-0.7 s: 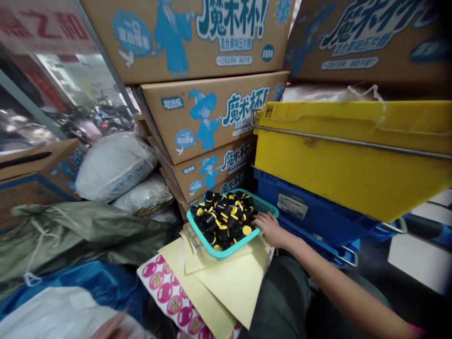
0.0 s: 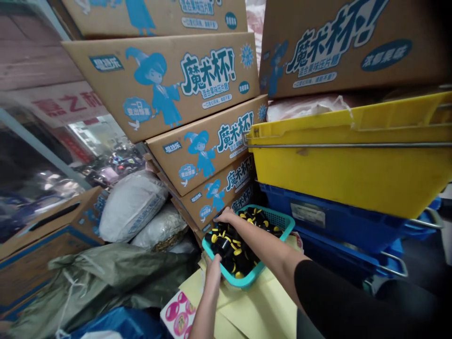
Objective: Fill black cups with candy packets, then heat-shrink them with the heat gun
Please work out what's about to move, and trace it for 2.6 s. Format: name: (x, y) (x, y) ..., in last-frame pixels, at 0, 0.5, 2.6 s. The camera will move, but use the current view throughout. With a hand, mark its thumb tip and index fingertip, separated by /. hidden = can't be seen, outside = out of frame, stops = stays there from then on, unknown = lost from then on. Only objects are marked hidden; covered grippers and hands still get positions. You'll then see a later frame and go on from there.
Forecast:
teal basket of black and yellow cups: (246, 243) (242, 250) (306, 252)
right hand: (215, 220)/(224, 211) (231, 221)/(237, 217) unknown

